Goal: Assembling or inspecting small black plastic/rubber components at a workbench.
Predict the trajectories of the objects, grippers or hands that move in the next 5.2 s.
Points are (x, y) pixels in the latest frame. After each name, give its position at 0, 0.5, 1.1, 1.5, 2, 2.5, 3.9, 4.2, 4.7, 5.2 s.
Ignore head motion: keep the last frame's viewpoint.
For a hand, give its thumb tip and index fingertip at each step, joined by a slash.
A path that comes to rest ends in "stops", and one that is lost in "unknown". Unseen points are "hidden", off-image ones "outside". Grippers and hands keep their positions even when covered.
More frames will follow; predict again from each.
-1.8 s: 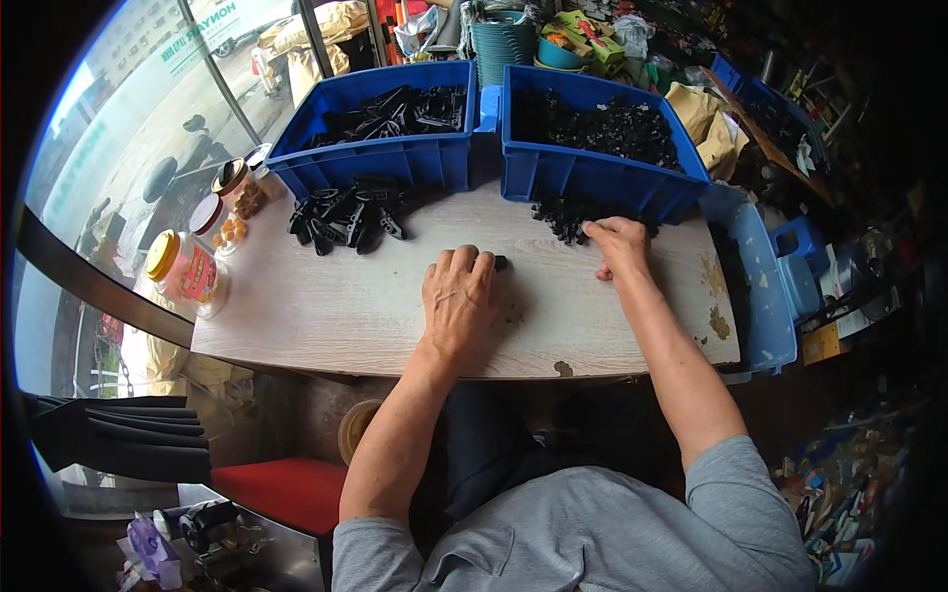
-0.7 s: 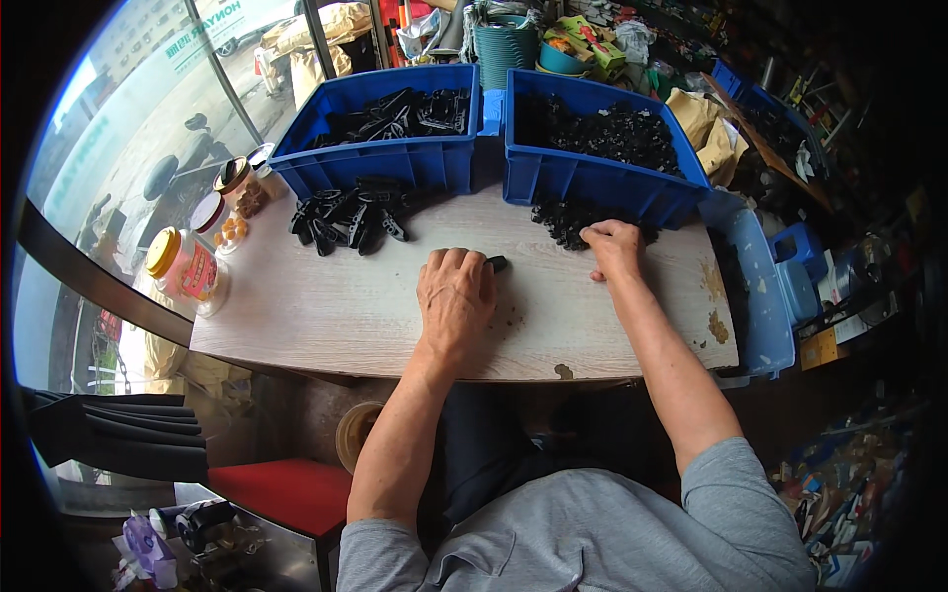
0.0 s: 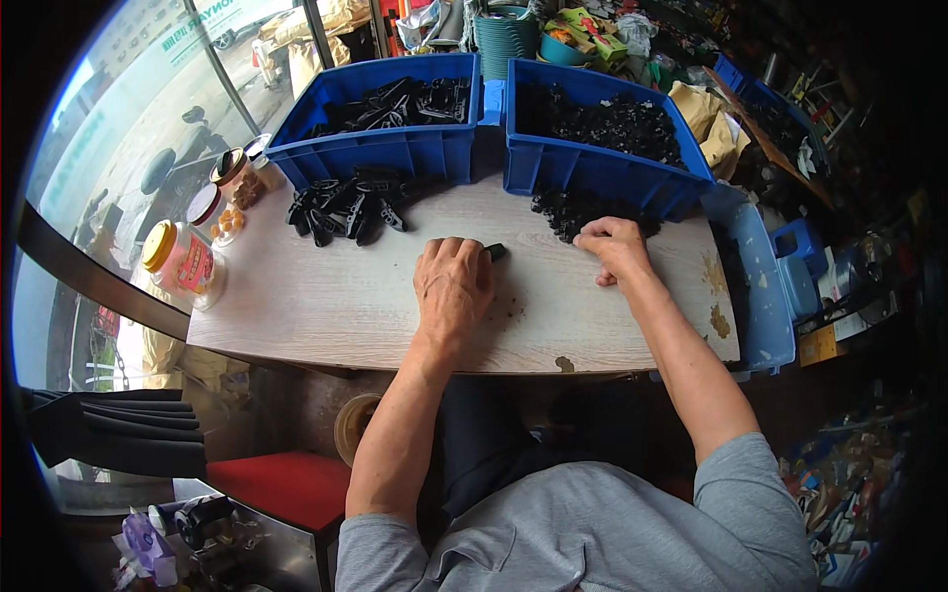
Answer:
black plastic clip: (491, 255) (490, 255) (490, 253) (481, 260) (481, 260) (487, 257) (548, 296) (556, 304) (703, 248) hidden
small black spring piece: hidden hidden (573, 247) (569, 266) (568, 280) (570, 289) (560, 291) hidden hidden hidden
small black spring piece: hidden hidden hidden hidden hidden (556, 274) (556, 274) (556, 274) (566, 278) (576, 283)
right hand: (579, 238)/(584, 237) (575, 242)/(581, 244) (576, 242)/(578, 244) (576, 269)/(576, 274) (577, 279)/(576, 275) (584, 282)/(584, 282) (564, 284)/(568, 301) (568, 288)/(574, 309) (717, 247)/(701, 255) (583, 285)/(579, 281)

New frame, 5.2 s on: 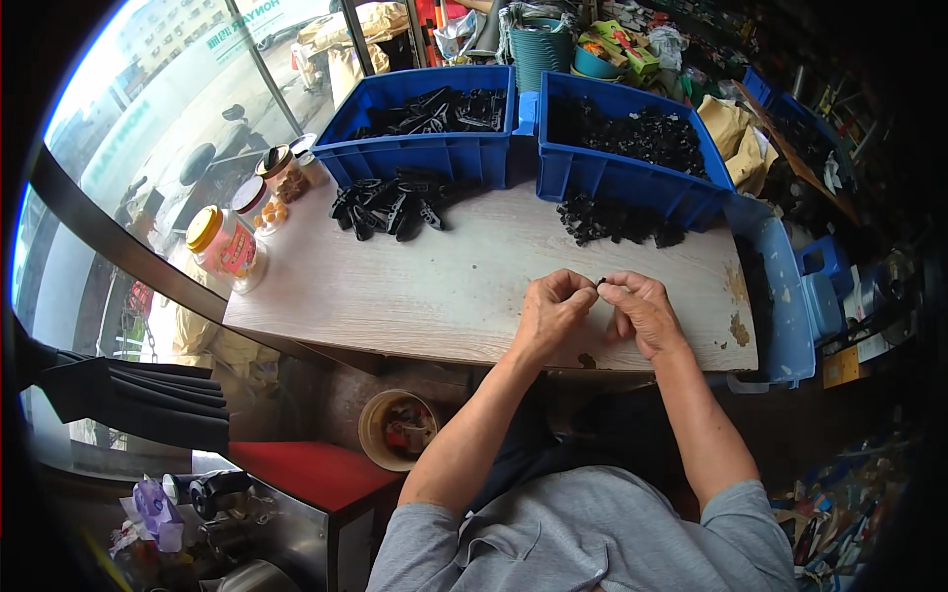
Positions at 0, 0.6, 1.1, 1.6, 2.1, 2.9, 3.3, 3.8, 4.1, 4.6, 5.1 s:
black plastic clip: hidden hidden hidden (478, 242) (478, 266) (534, 283) (587, 300) (592, 300) (586, 307) (671, 271) hidden
left hand: (589, 289)/(589, 293) (587, 285)/(591, 291) (481, 232)/(463, 216) (499, 281)/(507, 268) (467, 279)/(456, 269) (529, 299)/(525, 286) (599, 309)/(593, 296) (585, 293)/(586, 296) (576, 296)/(578, 299) (577, 246)/(575, 233) (575, 250)/(577, 239)
right hand: (607, 287)/(604, 283) (610, 286)/(606, 281) (612, 287)/(611, 291) (612, 288)/(613, 292) (613, 287)/(613, 292) (617, 283)/(613, 284) (610, 289)/(608, 286) (602, 287)/(601, 291) (591, 290)/(602, 316) (688, 267)/(684, 290) (677, 267)/(676, 278)

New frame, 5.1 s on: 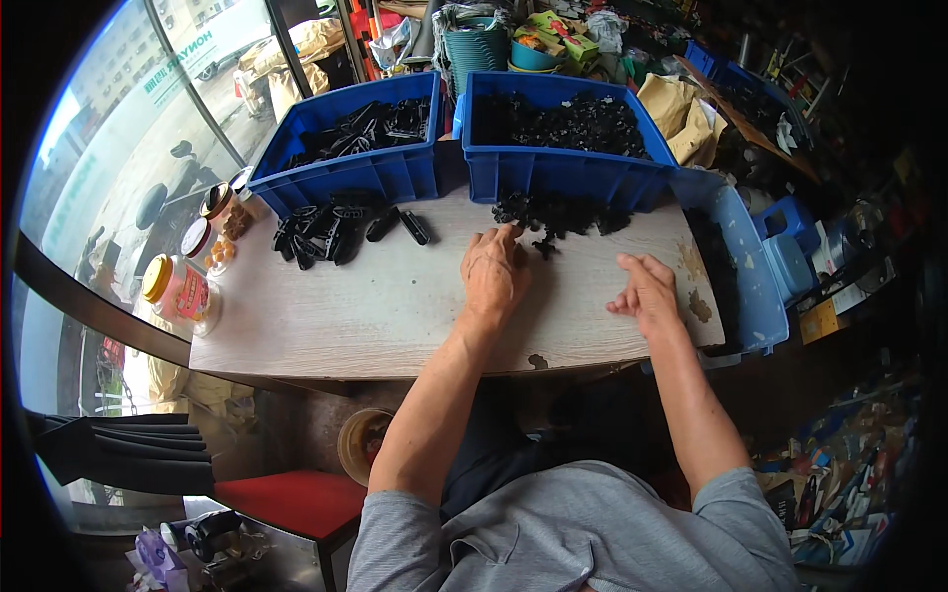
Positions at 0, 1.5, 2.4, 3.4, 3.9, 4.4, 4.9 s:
black plastic clip: (416, 226) (416, 226) (416, 226) (447, 234) (429, 251) (471, 271) (513, 286)
small black spring piece: hidden (552, 248) (553, 245) (563, 246) (561, 246) (554, 249) (530, 278)
left hand: (516, 250)/(518, 239) (540, 260)/(541, 249) (533, 246)/(528, 230) (453, 246)/(449, 235) (433, 261)/(422, 253) (477, 278)/(470, 268) (533, 291)/(527, 283)
right hand: (625, 253)/(626, 264) (555, 255)/(558, 253) (562, 247)/(564, 244) (570, 249)/(572, 249) (572, 250)/(573, 251) (568, 251)/(564, 252) (536, 278)/(537, 275)

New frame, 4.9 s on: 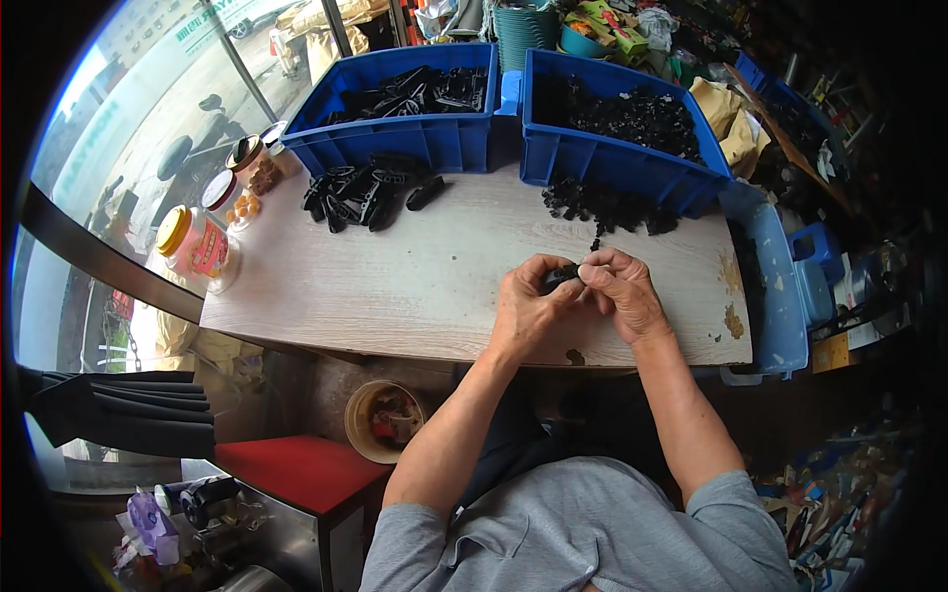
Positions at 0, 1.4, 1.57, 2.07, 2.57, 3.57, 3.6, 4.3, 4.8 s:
black plastic clip: (560, 275) (685, 230) hidden hidden hidden hidden hidden hidden hidden
black plastic clip: (425, 192) (428, 188) (442, 194) (493, 226) (491, 231) (493, 225) (493, 225) (566, 273) (572, 275)
small black spring piece: (595, 243) (595, 243) (595, 243) (595, 255) (591, 253) (578, 267) (578, 266) (577, 269) hidden
left hand: (579, 282)/(573, 273) (426, 201)/(421, 191) (432, 208)/(433, 199) (499, 250)/(505, 229) (582, 253)/(585, 256) (483, 237)/(475, 222) (487, 236)/(479, 223) (576, 282)/(574, 269) (563, 266)/(564, 270)
right hand: (585, 270)/(585, 267) (702, 234)/(688, 253) (717, 235)/(706, 251) (599, 243)/(609, 254) (599, 254)/(599, 264) (596, 261)/(595, 264) (596, 260)/(594, 262) (588, 263)/(586, 259) (581, 260)/(582, 274)

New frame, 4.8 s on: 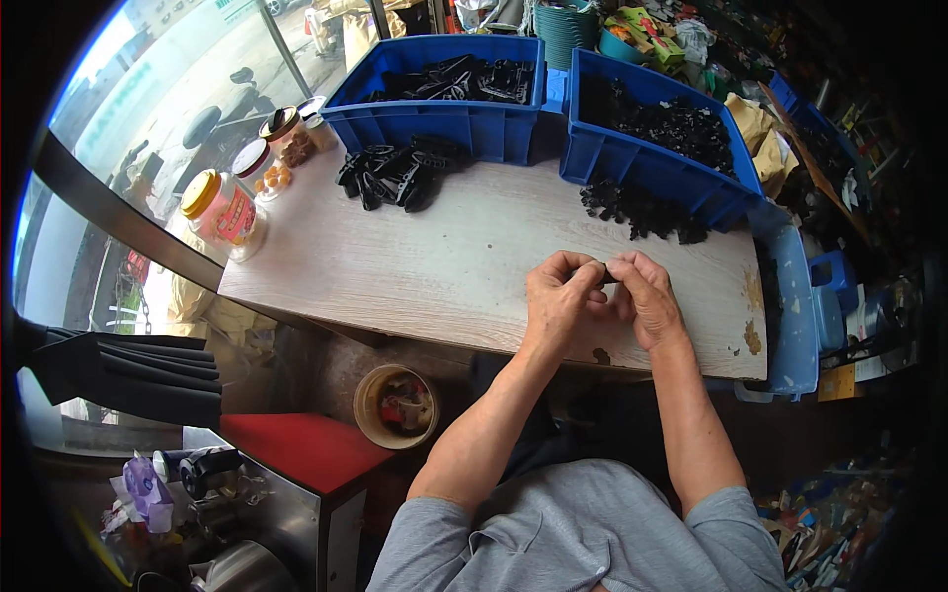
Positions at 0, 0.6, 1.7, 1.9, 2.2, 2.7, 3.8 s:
black plastic clip: (604, 274) (643, 267) hidden hidden hidden hidden hidden
black plastic clip: hidden hidden (508, 239) (504, 242) (504, 242) (504, 242) (587, 279)
small black spring piece: hidden hidden hidden hidden (623, 257) (611, 266) (604, 272)
left hand: (597, 264)/(596, 269) (485, 218)/(473, 192) (507, 241)/(501, 217) (554, 274)/(550, 259) (605, 271)/(602, 245) (599, 259)/(602, 260) (594, 287)/(591, 275)
right hand: (614, 260)/(613, 274) (668, 260)/(665, 288) (631, 233)/(638, 237) (641, 235)/(644, 242) (637, 253)/(634, 265) (630, 259)/(619, 267) (616, 269)/(615, 268)

